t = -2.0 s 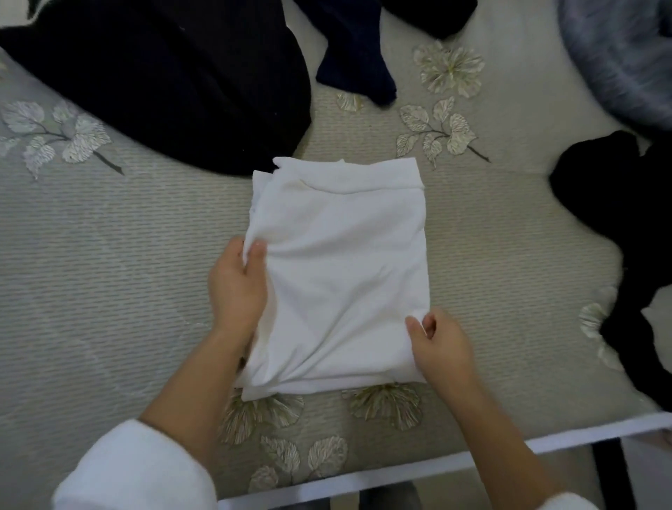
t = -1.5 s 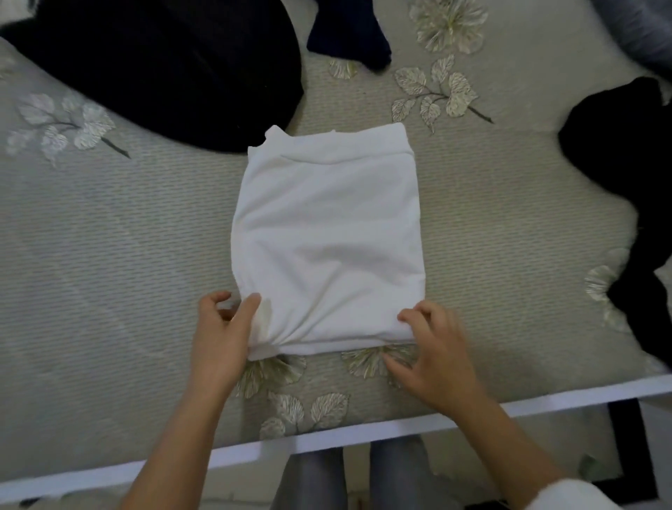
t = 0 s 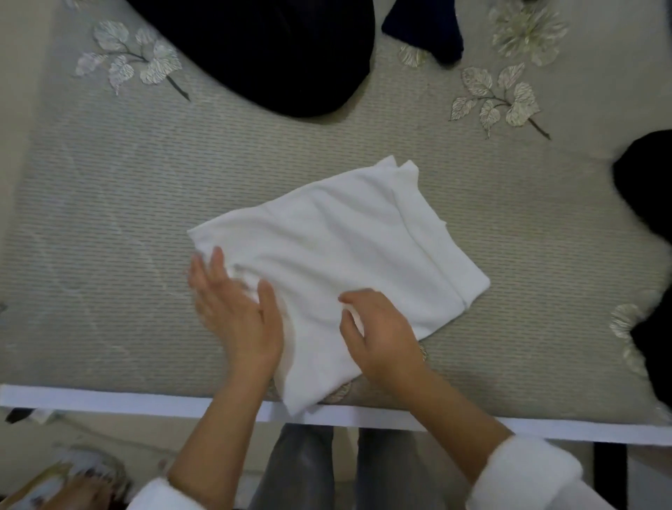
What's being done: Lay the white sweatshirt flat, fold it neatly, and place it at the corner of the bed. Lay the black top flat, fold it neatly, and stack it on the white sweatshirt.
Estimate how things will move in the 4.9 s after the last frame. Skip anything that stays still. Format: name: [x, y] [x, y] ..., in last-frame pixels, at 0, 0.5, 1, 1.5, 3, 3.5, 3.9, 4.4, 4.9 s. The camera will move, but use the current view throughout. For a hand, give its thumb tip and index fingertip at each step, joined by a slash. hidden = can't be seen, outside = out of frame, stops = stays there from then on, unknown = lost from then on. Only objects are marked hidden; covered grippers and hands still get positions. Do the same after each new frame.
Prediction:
white sweatshirt: [334, 271] [334, 275] [338, 280] [525, 297] outside outside outside outside outside
black collared top with orange trim: [651, 200] [651, 200] [651, 200] [651, 200] [651, 200] [651, 200] [651, 200] [651, 200] outside
left hand: [264, 275]/[213, 250] [297, 313]/[257, 278] [259, 304]/[258, 307] [456, 274]/[450, 270] outside outside outside outside outside
right hand: [343, 311]/[339, 303] [400, 230]/[416, 196] [414, 240]/[428, 239] [647, 320]/[651, 312] outside outside outside outside outside

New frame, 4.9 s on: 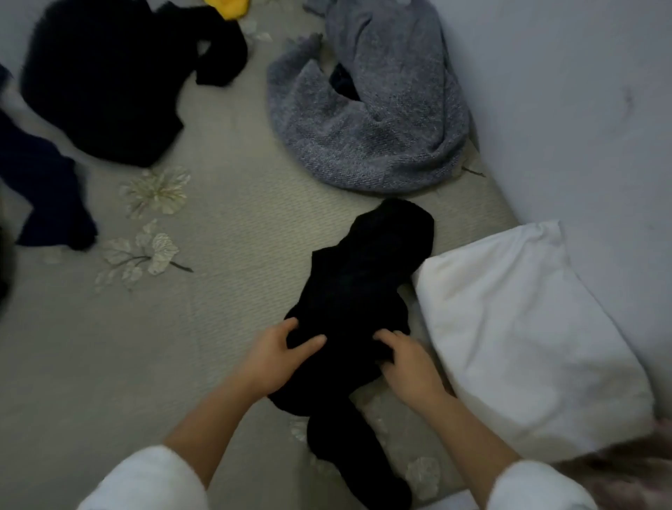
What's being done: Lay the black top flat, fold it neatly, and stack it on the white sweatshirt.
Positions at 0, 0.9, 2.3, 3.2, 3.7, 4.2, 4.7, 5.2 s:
black collared top with orange trim: [346, 321] outside hidden outside outside outside outside [137, 342]

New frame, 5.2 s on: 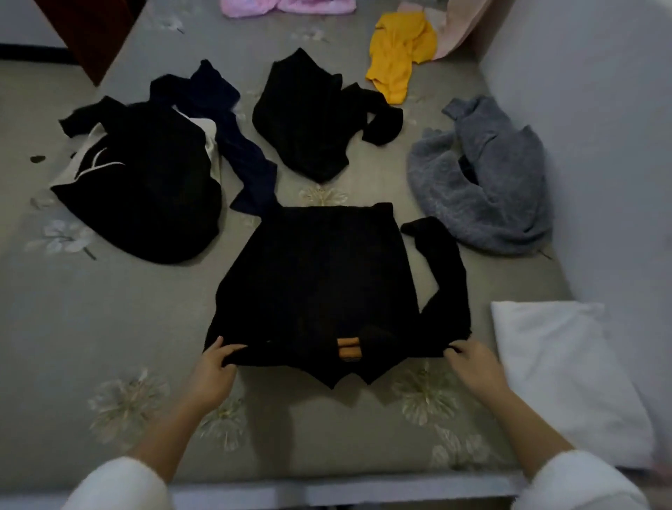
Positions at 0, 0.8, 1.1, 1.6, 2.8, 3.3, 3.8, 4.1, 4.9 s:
black collared top with orange trim: [331, 289] [330, 296] [331, 298] [330, 303] [330, 285] [326, 276] stops
left hand: [231, 362]/[245, 345] [307, 396]/[314, 397] [312, 401]/[305, 399] [310, 394]/[296, 392] [298, 219]/[294, 206] [288, 206]/[289, 206] [294, 201]/[294, 197] [277, 203]/[265, 202] [254, 219]/[248, 212]
right hand: [448, 350]/[443, 350] [377, 386]/[370, 384] [372, 396]/[374, 391] [365, 396]/[377, 384] [372, 213]/[375, 208] [383, 204]/[385, 210] [384, 206]/[385, 197] [383, 209]/[390, 215] [352, 223]/[360, 210]

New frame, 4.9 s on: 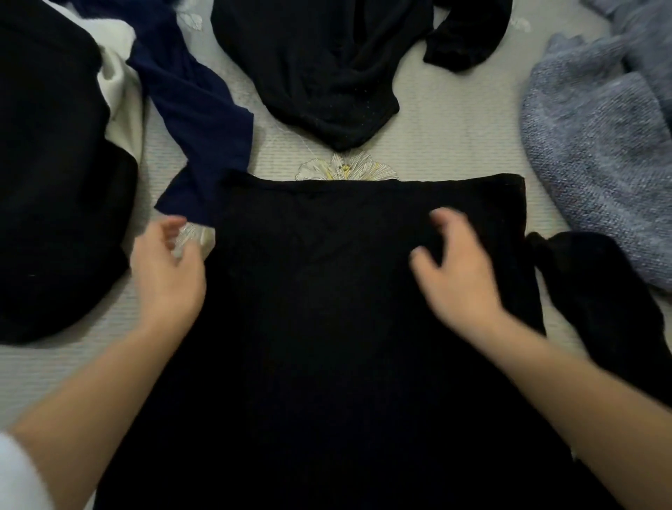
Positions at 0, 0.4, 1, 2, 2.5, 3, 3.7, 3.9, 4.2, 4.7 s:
black collared top with orange trim: [357, 368] [374, 388] outside [357, 451] [376, 430] [381, 438] [383, 432] [380, 428] [378, 445] [383, 432]
left hand: [197, 240]/[186, 222] [94, 320]/[95, 324] outside outside outside outside outside outside outside outside
right hand: [418, 250]/[433, 216] [281, 388]/[283, 335] [287, 413]/[298, 366] [421, 326]/[407, 322] [465, 321]/[471, 295] [467, 377]/[488, 339] [569, 393]/[553, 359] [539, 398]/[537, 406] [514, 355]/[509, 321] [511, 401]/[503, 379]

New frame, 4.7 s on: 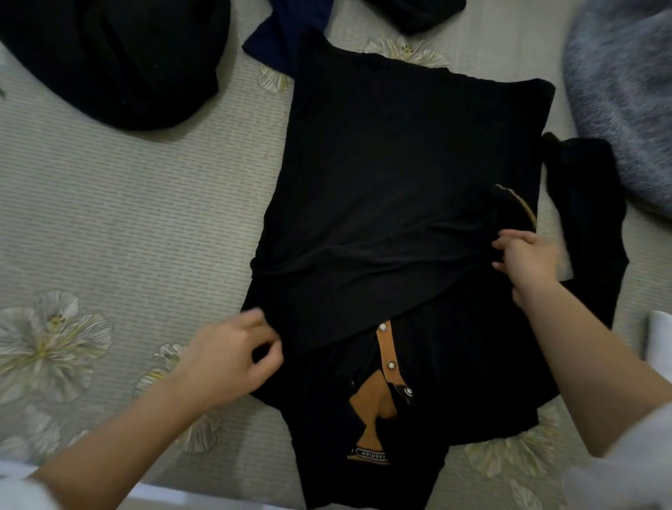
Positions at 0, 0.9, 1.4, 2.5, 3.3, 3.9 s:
black collared top with orange trim: [397, 258] [399, 262] [402, 257] [429, 263] [428, 244] [422, 255]
left hand: [283, 343]/[281, 346] [334, 332]/[289, 263] [513, 374]/[495, 312] [446, 268]/[457, 266] [546, 229]/[534, 236] [444, 226]/[405, 189]
right hand: [497, 242]/[496, 229] [518, 255]/[535, 228] [593, 305]/[612, 295] [517, 341]/[506, 317] [513, 335]/[540, 316] [497, 332]/[519, 303]

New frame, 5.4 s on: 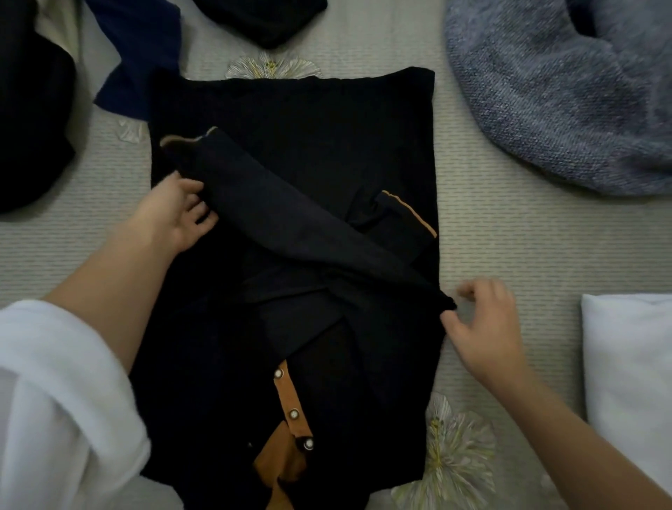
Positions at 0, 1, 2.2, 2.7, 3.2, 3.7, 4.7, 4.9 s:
black collared top with orange trim: [294, 284] [296, 298] [276, 313] [252, 462] [235, 441] [262, 353] [263, 353] [271, 347]
left hand: [205, 186]/[201, 162] [200, 218]/[175, 195] [178, 489]/[209, 457] outside [152, 482]/[167, 468] [174, 298]/[160, 281] [215, 476]/[202, 408] [177, 484]/[197, 414]
right hand: [447, 309]/[457, 300] [376, 367]/[380, 345] [375, 490]/[338, 438] outside [354, 426]/[334, 420] [371, 278]/[380, 259] [375, 475]/[355, 405] [407, 441]/[370, 404]

